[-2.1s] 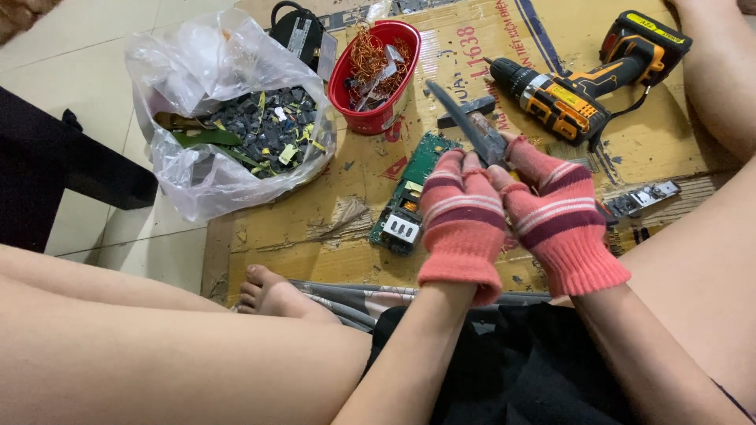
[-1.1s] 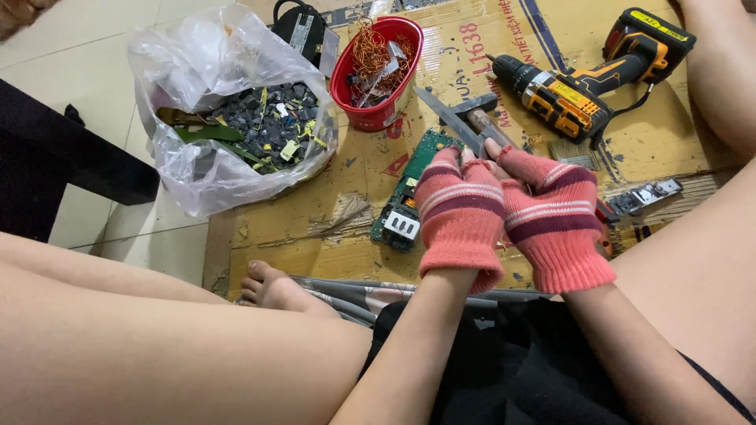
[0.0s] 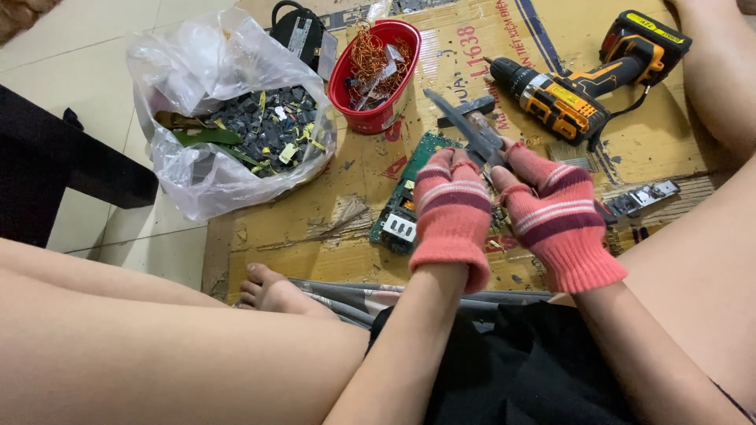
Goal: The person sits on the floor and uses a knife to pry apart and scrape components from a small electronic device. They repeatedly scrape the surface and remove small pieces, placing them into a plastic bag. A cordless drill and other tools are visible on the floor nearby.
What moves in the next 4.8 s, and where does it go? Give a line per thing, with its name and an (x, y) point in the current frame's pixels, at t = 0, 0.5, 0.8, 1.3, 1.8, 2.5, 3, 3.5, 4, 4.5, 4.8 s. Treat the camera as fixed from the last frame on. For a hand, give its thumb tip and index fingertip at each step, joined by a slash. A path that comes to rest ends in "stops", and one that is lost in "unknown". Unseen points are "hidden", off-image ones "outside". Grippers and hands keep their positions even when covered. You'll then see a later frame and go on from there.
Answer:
steel-bladed knife: (470, 135) (481, 125) (480, 131) (481, 166) (468, 156) (472, 151) (479, 144) (494, 173) (473, 141) (481, 136) (472, 131)
small dark gray electronic component: (484, 146) (485, 151) (492, 152) (498, 147) (489, 148) (495, 144) (496, 138) (494, 139) (498, 137) (506, 138) (497, 132)
left hand: (475, 158)/(475, 151) (503, 176)/(504, 166) (488, 164)/(493, 155) (476, 160)/(480, 150) (471, 172)/(482, 168) (477, 174)/(482, 154) (482, 157)/(492, 154) (479, 160)/(484, 149) (471, 154)/(480, 144) (492, 155)/(484, 145) (471, 156)/(481, 143)
right hand: (491, 174)/(496, 148) (490, 164)/(493, 134) (495, 169)/(501, 139) (514, 169)/(498, 124) (501, 192)/(498, 121) (510, 188)/(505, 135) (516, 186)/(510, 124) (501, 156)/(507, 126) (499, 170)/(510, 116) (501, 166)/(510, 124) (502, 170)/(513, 96)

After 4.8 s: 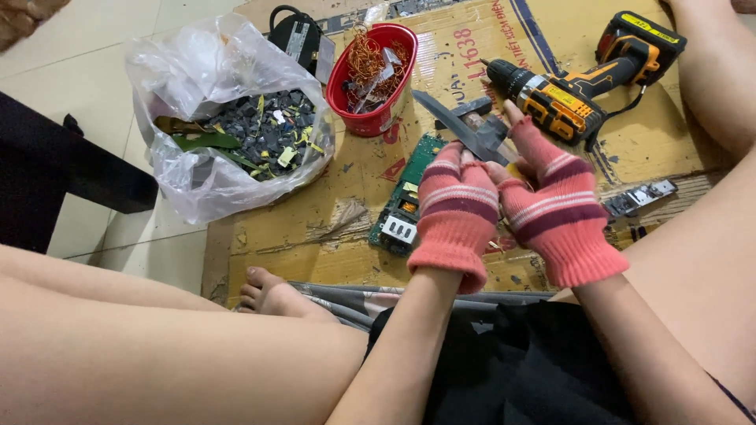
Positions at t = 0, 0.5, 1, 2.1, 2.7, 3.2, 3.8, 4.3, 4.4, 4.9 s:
steel-bladed knife: (465, 133) (462, 142) (467, 139) (464, 151) (465, 153) (463, 152) (460, 148) (465, 134) (464, 135) (460, 140)
left hand: (465, 158)/(475, 145) (468, 166)/(471, 149) (467, 168)/(465, 151) (465, 160)/(462, 146) (475, 158)/(477, 147) (466, 186)/(480, 164) (476, 172)/(481, 153) (480, 168)/(488, 151) (482, 169)/(488, 153) (477, 176)/(479, 158)
right hand: (495, 172)/(504, 99) (500, 187)/(489, 144) (501, 184)/(494, 122) (495, 187)/(498, 104) (502, 189)/(490, 123) (483, 182)/(486, 119) (491, 181)/(501, 131) (487, 177)/(500, 146) (485, 175)/(500, 147) (488, 185)/(488, 154)

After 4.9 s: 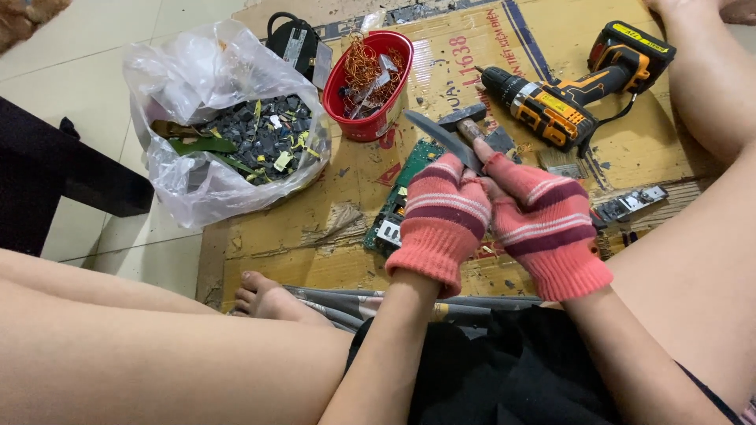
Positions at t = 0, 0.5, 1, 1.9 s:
steel-bladed knife: (455, 146) (472, 172) (463, 163) (468, 131)
left hand: (472, 182)/(473, 164) (463, 180)/(459, 156) (458, 177)/(466, 159) (463, 177)/(470, 157)
right hand: (483, 191)/(482, 161) (499, 167)/(503, 132) (488, 194)/(499, 144) (492, 177)/(484, 137)

